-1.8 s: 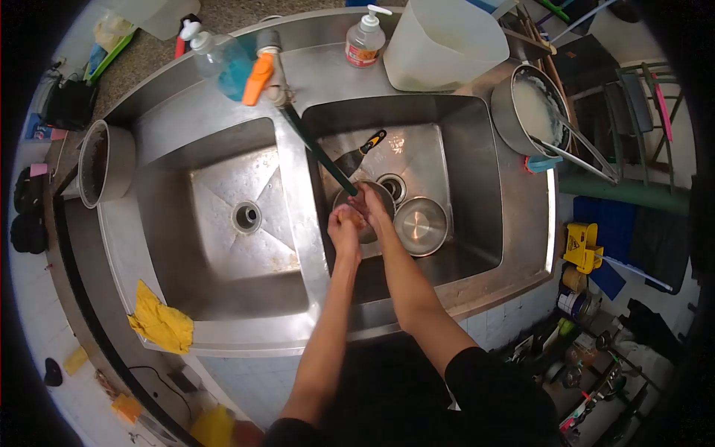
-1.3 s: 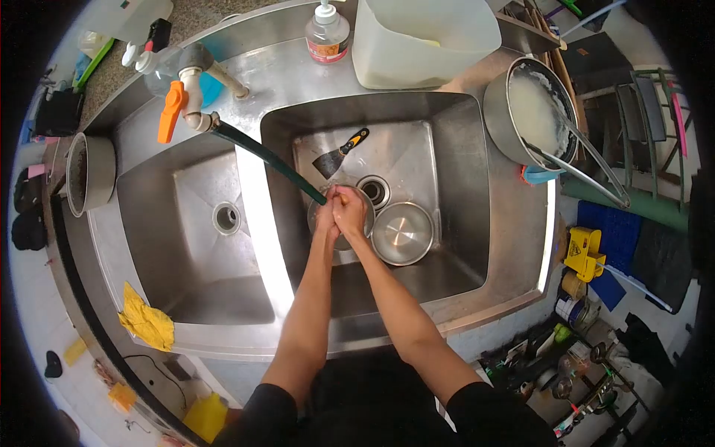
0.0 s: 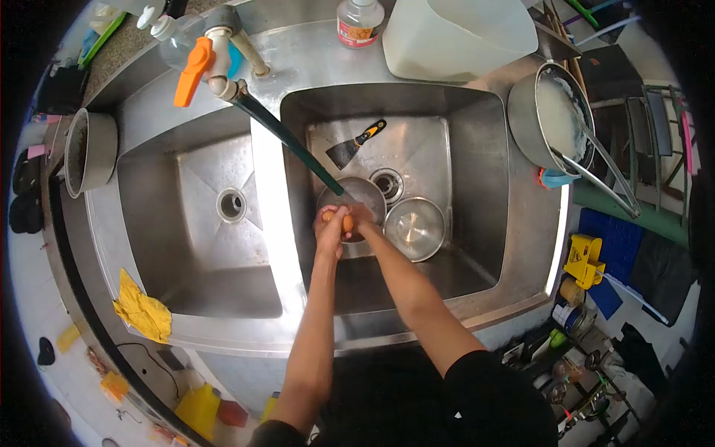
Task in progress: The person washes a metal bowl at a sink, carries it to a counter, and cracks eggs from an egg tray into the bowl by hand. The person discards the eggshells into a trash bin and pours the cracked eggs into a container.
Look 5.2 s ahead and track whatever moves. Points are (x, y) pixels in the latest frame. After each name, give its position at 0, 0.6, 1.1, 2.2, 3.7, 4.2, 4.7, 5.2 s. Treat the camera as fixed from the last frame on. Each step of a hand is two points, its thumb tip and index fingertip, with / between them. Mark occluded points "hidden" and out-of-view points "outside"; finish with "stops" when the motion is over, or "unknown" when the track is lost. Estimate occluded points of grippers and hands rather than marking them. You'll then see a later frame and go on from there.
stainless steel bowl: (352, 209) (349, 203) (381, 179) (362, 180) hidden hidden hidden hidden
dark brown egg: (347, 223) (340, 224) (350, 204) (339, 212) hidden hidden hidden hidden
left hand: (347, 209)/(337, 208) (337, 208)/(335, 208) (347, 190)/(349, 193) (334, 195)/(338, 199) (296, 361)/(304, 358) (319, 380)/(325, 378) (330, 396)/(336, 393) (342, 406)/(345, 404)
right hand: (344, 211)/(348, 209) (376, 200)/(379, 186) (402, 198)/(415, 176) (343, 188)/(350, 183) unknown

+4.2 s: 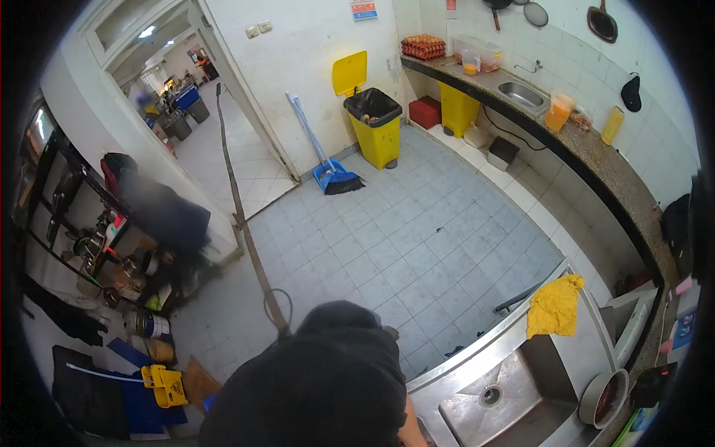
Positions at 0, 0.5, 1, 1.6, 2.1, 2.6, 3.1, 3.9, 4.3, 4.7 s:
stainless steel bowl: hidden hidden hidden hidden (526, 155) (445, 68) (440, 59) stops
dark brown egg: hidden hidden hidden hidden (405, 125) (397, 96) (430, 50) (438, 53) hidden hidden
brown egg: hidden hidden hidden hidden hidden hidden (425, 48) (443, 49) stops
left hand: (386, 326)/(381, 330) (370, 316)/(366, 321) (353, 302)/(351, 306) (539, 185)/(535, 188) (405, 120)/(405, 123) (394, 92)/(395, 95) (430, 47)/(428, 49) (436, 50)/(438, 52) stops

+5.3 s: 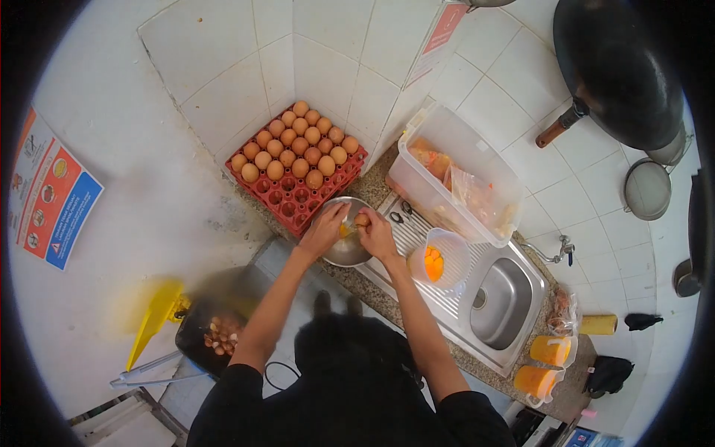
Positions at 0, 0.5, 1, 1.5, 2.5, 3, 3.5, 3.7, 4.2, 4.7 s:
dark brown egg: hidden hidden hidden hidden (370, 219) (358, 245) hidden hidden hidden (361, 223)
brown egg: (360, 220) (306, 224) hidden hidden hidden hidden hidden hidden hidden hidden
brown egg: (250, 172) (250, 172) (250, 172) (291, 199) (343, 231) (347, 222) (352, 222) (353, 221) (355, 218) (327, 228)
left hand: (340, 222)/(348, 203) (290, 215)/(306, 214) (201, 340)/(205, 341) (271, 253)/(288, 244) (327, 218)/(340, 219) (340, 217)/(344, 213) (352, 224)/(350, 213) (351, 223)/(348, 213) (343, 222)/(350, 208) (320, 216)/(326, 211)
right hand: (362, 224)/(363, 209) (314, 228)/(322, 211) (251, 177)/(254, 160) (276, 214)/(288, 195) (360, 219)/(364, 209) (354, 225)/(348, 223) (359, 223)/(355, 217) (360, 222)/(356, 215) (362, 226)/(360, 210) (342, 218)/(351, 209)

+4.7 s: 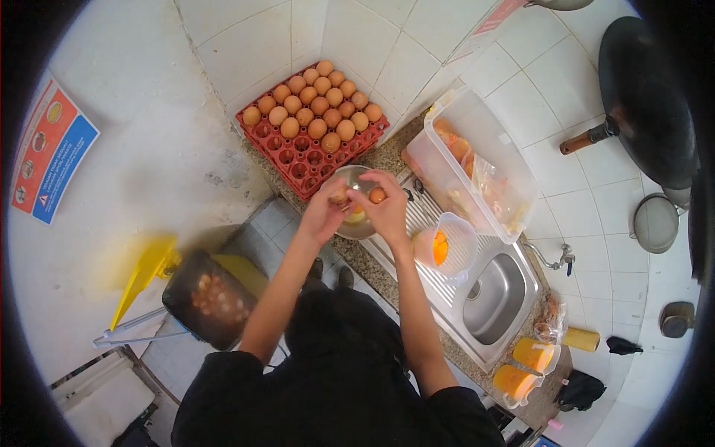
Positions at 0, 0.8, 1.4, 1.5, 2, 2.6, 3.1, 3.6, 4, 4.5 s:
dark brown egg: (378, 196) (379, 218) (381, 182) (365, 179) (371, 210) (374, 205) (355, 194) (354, 195) hidden hidden
brown egg: (251, 115) (251, 115) (350, 179) (356, 182) (356, 182) (361, 187) (382, 184) (373, 192) (367, 190) (367, 187)
left hand: (335, 183)/(341, 178) (244, 134)/(234, 121) (329, 157)/(352, 159) (341, 161)/(362, 165) (354, 175)/(357, 170) (364, 188)/(368, 179) (344, 177)/(352, 174) (352, 180)/(358, 177) (367, 189)/(367, 179) (361, 192)/(363, 180)
right hand: (359, 188)/(369, 179) (362, 211)/(364, 209) (369, 184)/(376, 170) (364, 179)/(371, 166) (365, 183)/(360, 182) (369, 188)/(361, 187) (376, 186)/(391, 173) (381, 188)/(375, 183) (373, 193)/(370, 182) (367, 190)/(369, 178)

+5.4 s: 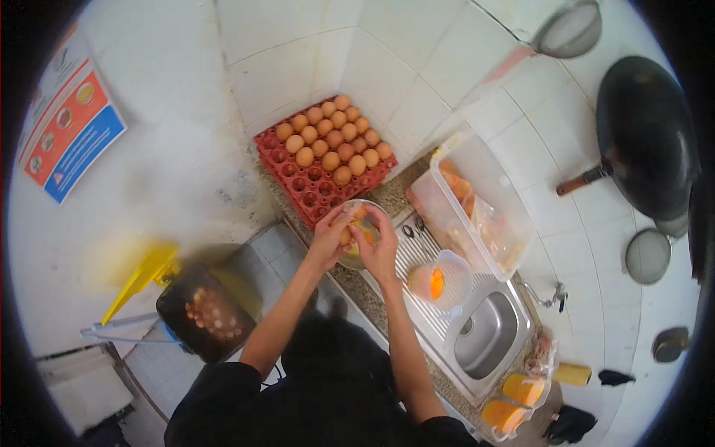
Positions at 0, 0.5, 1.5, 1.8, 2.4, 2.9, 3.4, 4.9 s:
dark brown egg: (344, 237) (345, 238) (347, 239) (362, 236) hidden hidden (241, 264) (351, 235)
brown egg: (284, 131) (284, 131) (388, 236) (386, 234) (369, 227) (381, 226) (233, 245) hidden
brown egg: (305, 156) (305, 156) (305, 156) (305, 156) (305, 156) (305, 156) (305, 156) (379, 220)
left hand: (350, 214)/(354, 208) (181, 298)/(174, 300) (333, 219)/(356, 219) (356, 218)/(371, 219) (367, 230)/(370, 216) (363, 222)/(364, 212) (229, 249)/(232, 240) (334, 216)/(355, 221)
right hand: (356, 229)/(367, 209) (290, 163)/(289, 153) (374, 239)/(391, 227) (391, 235)/(391, 228) (373, 231)/(373, 220) (378, 231)/(384, 214) (302, 216)/(303, 202) (366, 225)/(381, 211)

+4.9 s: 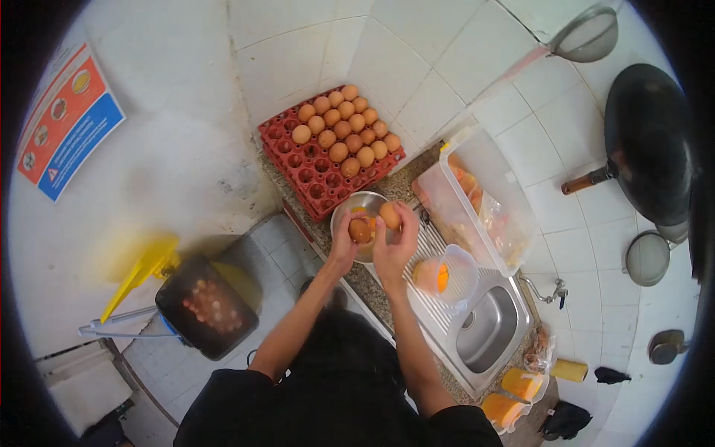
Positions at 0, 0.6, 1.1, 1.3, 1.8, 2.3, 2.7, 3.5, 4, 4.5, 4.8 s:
dark brown egg: (360, 229) (365, 226) hidden hidden hidden hidden (298, 247) (284, 270) (369, 228) hidden hidden
brown egg: (390, 215) (388, 228) (380, 220) (380, 217) (381, 214) (341, 215) (305, 217) hidden hidden hidden hidden
brown egg: (365, 156) (365, 156) (365, 156) (365, 156) (365, 156) (365, 156) (365, 156) (385, 169) (389, 225) (379, 222) (377, 223)
left hand: (343, 210)/(363, 214) (382, 225)/(383, 217) (379, 222)/(378, 211) (381, 219)/(379, 208) (374, 217)/(377, 202) (371, 215)/(376, 214) (292, 225)/(302, 219) (268, 252)/(287, 256) (364, 206)/(379, 213) (376, 225)/(378, 215) (372, 221)/(375, 211)
right hand: (377, 220)/(392, 205) (397, 222)/(387, 221) (388, 219)/(380, 213) (389, 217)/(382, 210) (393, 227)/(392, 208) (388, 223)/(395, 203) (377, 195)/(383, 175) (378, 180)/(388, 166) (393, 227)/(397, 219) (387, 226)/(380, 221) (382, 234)/(380, 218)

